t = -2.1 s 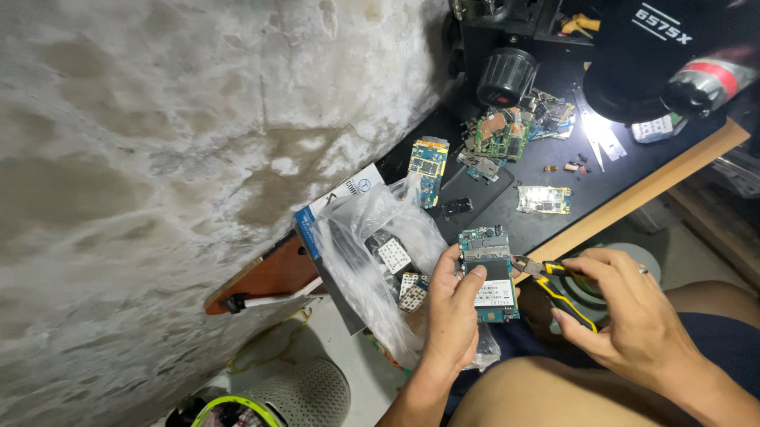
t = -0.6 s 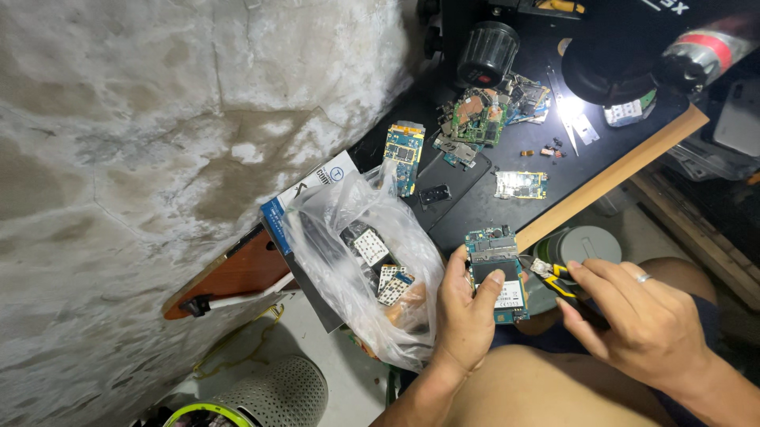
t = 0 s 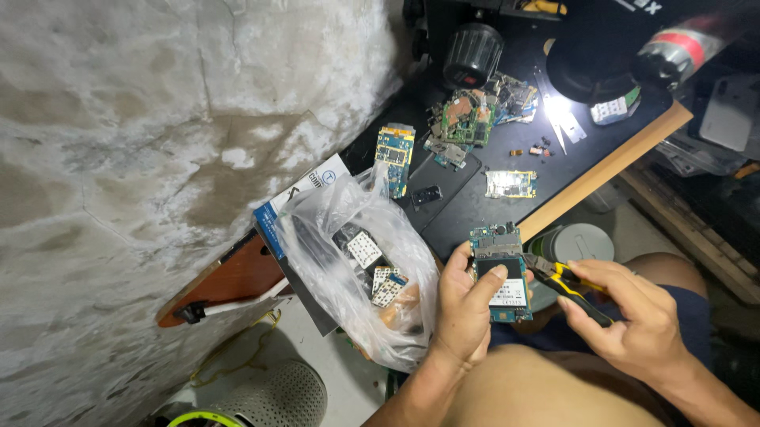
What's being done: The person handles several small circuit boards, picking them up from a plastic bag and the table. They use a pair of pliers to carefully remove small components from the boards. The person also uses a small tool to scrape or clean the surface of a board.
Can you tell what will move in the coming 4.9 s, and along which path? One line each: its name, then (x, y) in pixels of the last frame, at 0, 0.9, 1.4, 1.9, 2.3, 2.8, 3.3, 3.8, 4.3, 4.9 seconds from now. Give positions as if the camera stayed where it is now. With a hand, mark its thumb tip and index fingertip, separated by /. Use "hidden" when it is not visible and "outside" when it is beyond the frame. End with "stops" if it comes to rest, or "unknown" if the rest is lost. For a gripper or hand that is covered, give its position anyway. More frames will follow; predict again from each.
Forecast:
blue-green circuit board with white label: (501, 274) (516, 280) (512, 282) (516, 287) (516, 288) (517, 286) (518, 289) (519, 293) (523, 290) (521, 281)
yellow and black pliers: (562, 279) (574, 287) (579, 284) (586, 283) (587, 284) (588, 281) (589, 282) (581, 289) (573, 289) (572, 283)
narrow silver metal strip: (499, 250) (516, 256) (511, 258) (519, 264) (521, 267) (521, 266) (523, 269) (515, 269) (515, 267) (515, 259)
silver metal shield cover: (505, 240) (523, 245) (519, 249) (527, 255) (528, 258) (528, 257) (530, 259) (519, 257) (518, 254) (517, 247)
left hand: (503, 268)/(499, 242) (520, 275)/(518, 249) (515, 279)/(508, 250) (520, 284)/(514, 252) (522, 286)/(516, 253) (521, 286)/(516, 256) (522, 289)/(518, 258) (524, 291)/(511, 265) (530, 287)/(516, 258) (532, 267)/(519, 253)
right hand: (566, 302)/(577, 265) (573, 308)/(593, 274) (578, 319)/(610, 314) (591, 325)/(619, 311) (593, 328)/(617, 310) (594, 324)/(614, 302) (597, 323)/(613, 298) (582, 320)/(609, 289) (577, 319)/(597, 276) (572, 306)/(591, 266)

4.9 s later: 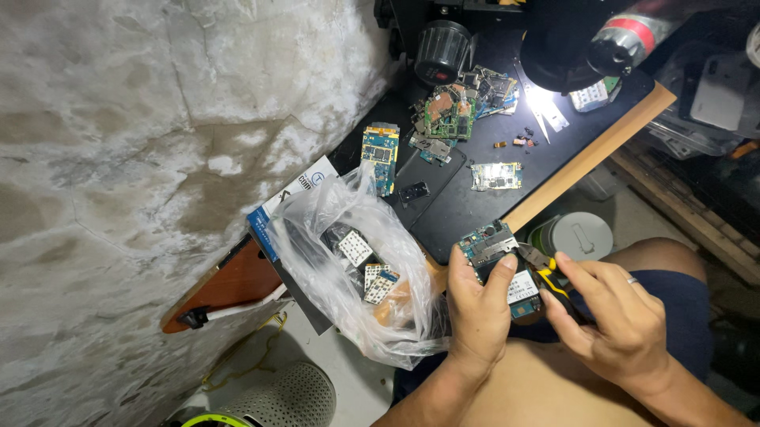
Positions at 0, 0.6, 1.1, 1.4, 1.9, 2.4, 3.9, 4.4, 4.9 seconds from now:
blue-green circuit board with white label: (501, 272) (525, 281) (530, 287) (533, 287) (528, 289) (533, 291) (497, 302) (485, 289) (490, 293)
yellow and black pliers: (550, 272) (591, 269) (582, 274) (586, 276) (586, 277) (584, 272) (543, 281) (580, 276) (593, 307)
narrow silver metal strip: (494, 250) (522, 260) (533, 273) (530, 275) (480, 264) (469, 261) hidden hidden hidden
dark gray metal strip: hidden hidden hidden hidden (531, 268) (531, 272) (495, 282) (478, 266) (484, 269)
silver metal shield cover: (495, 238) (527, 247) (541, 258) (545, 259) (539, 258) (536, 260) (499, 270) (480, 253) (488, 256)
left hand: (511, 258)/(499, 245) (534, 271)/(531, 251) (530, 274)/(514, 248) (516, 273)/(504, 250) (492, 265)/(500, 262) (480, 263)/(492, 271) (223, 328)/(223, 331) (479, 282)/(480, 261) (483, 281)/(487, 258)
right hand: (551, 294)/(566, 253) (572, 297)/(587, 253) (553, 291)/(548, 279) (552, 289)/(549, 275) (548, 290)/(546, 281) (552, 289)/(550, 277) (515, 297)/(514, 285) (567, 292)/(554, 271) (587, 316)/(572, 302)

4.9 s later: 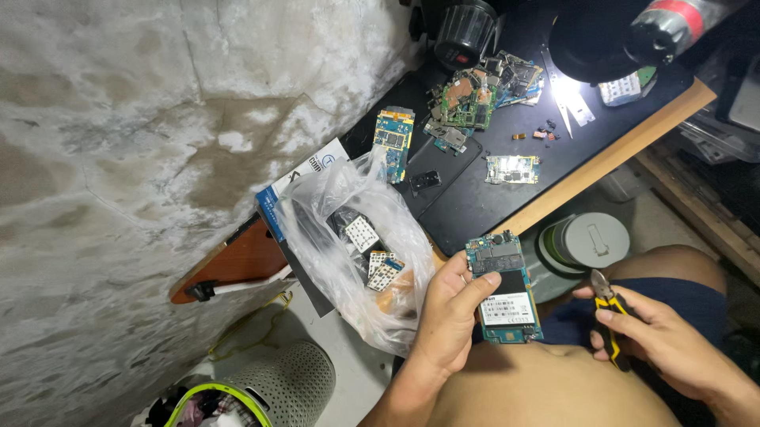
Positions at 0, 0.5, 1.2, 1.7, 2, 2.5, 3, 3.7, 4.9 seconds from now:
blue-green circuit board with white label: (503, 288) (507, 285) (509, 288) (515, 287) (519, 284) (522, 284) (527, 285) stops
yellow and black pliers: (609, 307) (613, 311) (572, 293) (574, 284) (576, 282) (576, 282) (574, 282) (574, 282) (581, 283)
dark gray metal strip: (499, 263) (503, 261) (505, 264) (507, 264) (509, 263) (512, 265) (517, 267) stops
left hand: (497, 275)/(502, 253) (502, 275)/(504, 255) (505, 278)/(504, 258) (512, 280)/(507, 261) (515, 281)/(509, 261) (520, 282)/(511, 260) (530, 287)/(517, 259) stops
right hand: (602, 316)/(587, 301) (598, 324)/(588, 315) (582, 327)/(591, 280) (590, 323)/(595, 265) (590, 322)/(597, 268) (587, 318)/(597, 266) (577, 313)/(599, 268) (575, 313)/(595, 266) (587, 309)/(595, 270)

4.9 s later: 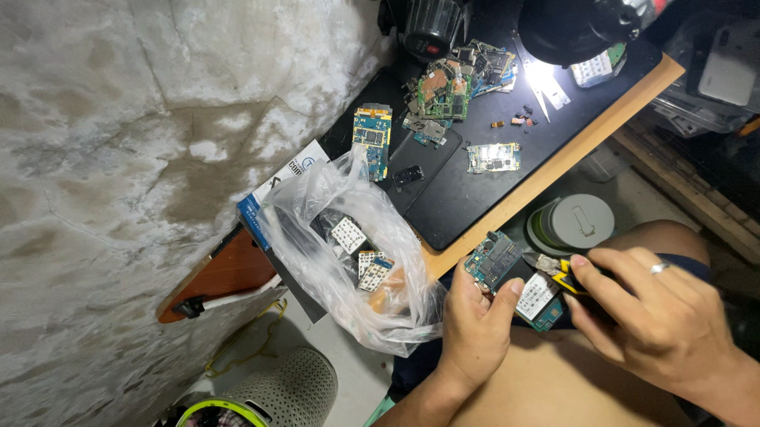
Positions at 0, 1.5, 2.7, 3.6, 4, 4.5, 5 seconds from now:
blue-green circuit board with white label: (514, 281) (511, 284) (510, 288) (519, 294) stops
yellow and black pliers: (566, 273) (571, 286) (593, 293) (598, 279) stops
dark gray metal strip: (502, 263) (507, 260) (508, 261) (520, 270) stops
silver metal shield cover: (500, 250) (510, 246) (515, 250) (528, 258) stops
left hand: (517, 282)/(506, 255) (514, 270)/(515, 247) (511, 274)/(522, 252) (525, 283)/(531, 264) (524, 284)/(529, 267) stops
right hand: (575, 298)/(580, 259) (573, 305)/(589, 274) (596, 326)/(621, 309) (607, 319)/(620, 282) (605, 321)/(623, 285) (617, 326)/(618, 282) (612, 321)/(609, 276)

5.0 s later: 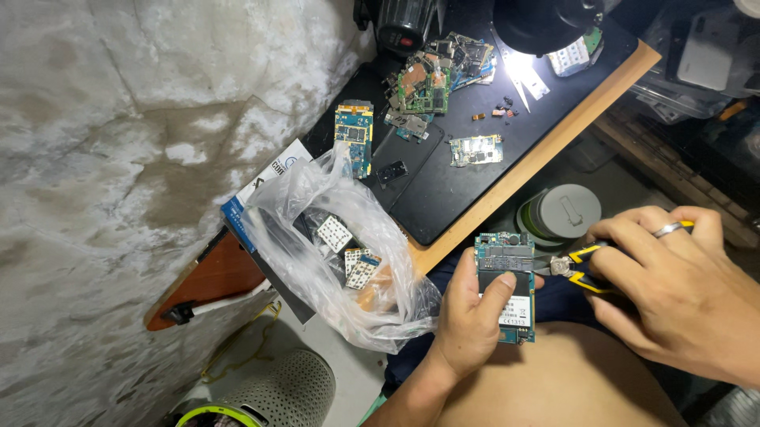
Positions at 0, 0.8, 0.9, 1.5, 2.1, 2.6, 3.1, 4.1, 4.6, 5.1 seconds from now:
yellow and black pliers: (581, 267) (569, 264) (567, 263) (565, 261) (569, 262) (574, 262) (558, 273) (578, 280) (572, 280) (571, 284)
dark gray metal strip: (506, 262) (498, 260) (496, 258) (496, 257) (497, 255) (505, 258) (504, 266) (474, 250) (483, 254) (483, 253)
left hand: (510, 273)/(515, 259) (503, 271)/(508, 254) (503, 270)/(506, 252) (501, 269)/(507, 251) (500, 267)/(506, 245) (505, 270)/(511, 247) (511, 267)/(515, 247) (493, 254)/(524, 258) (499, 256)/(522, 261) (499, 259)/(518, 256)
right hand: (596, 305)/(591, 261) (582, 295)/(572, 247) (579, 294)/(569, 246) (586, 292)/(556, 242) (595, 288)/(577, 245) (586, 289)/(608, 264) (569, 300)/(591, 274) (586, 315)/(595, 269) (589, 307)/(581, 264) (590, 309)/(582, 269)

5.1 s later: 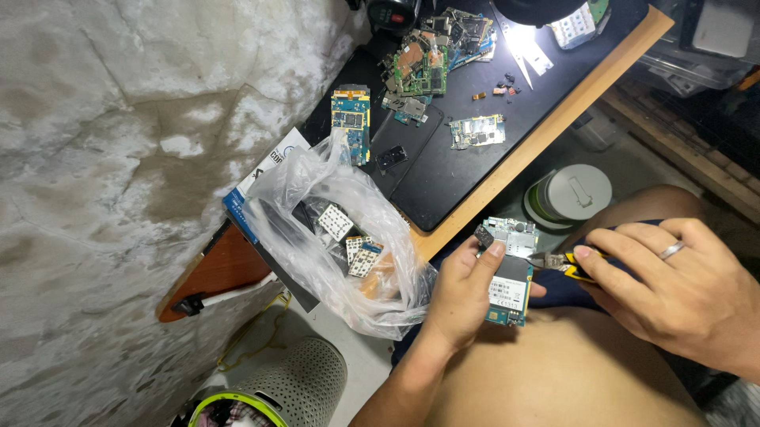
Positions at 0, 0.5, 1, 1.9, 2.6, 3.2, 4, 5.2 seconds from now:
blue-green circuit board with white label: (507, 272) (510, 279) (512, 280) (523, 273) (536, 272) (505, 265) (480, 253) (461, 245)
yellow and black pliers: (575, 264) (581, 272) (580, 270) (583, 261) (590, 267) (580, 254) (539, 238) (534, 198)
dark gray metal strip: (484, 237) (488, 242) (493, 244) (493, 234) (500, 235) (505, 259) (484, 245) (437, 230)
silver metal shield cover: (519, 244) (524, 251) (526, 253) (536, 239) (570, 239) (540, 240) (501, 224) (504, 179)
left hand: (501, 243)/(520, 239) (504, 249)/(528, 248) (507, 253)/(524, 250) (512, 245)/(538, 251) (522, 243)/(543, 249) (506, 256)/(509, 243) (485, 232)/(484, 230) (455, 215)/(467, 210)
right hand: (596, 289)/(586, 249) (587, 297)/(594, 257) (591, 296)/(594, 257) (598, 285)/(586, 257) (604, 272)/(585, 262) (575, 288)/(598, 258) (544, 259)/(550, 218) (541, 220)/(534, 193)

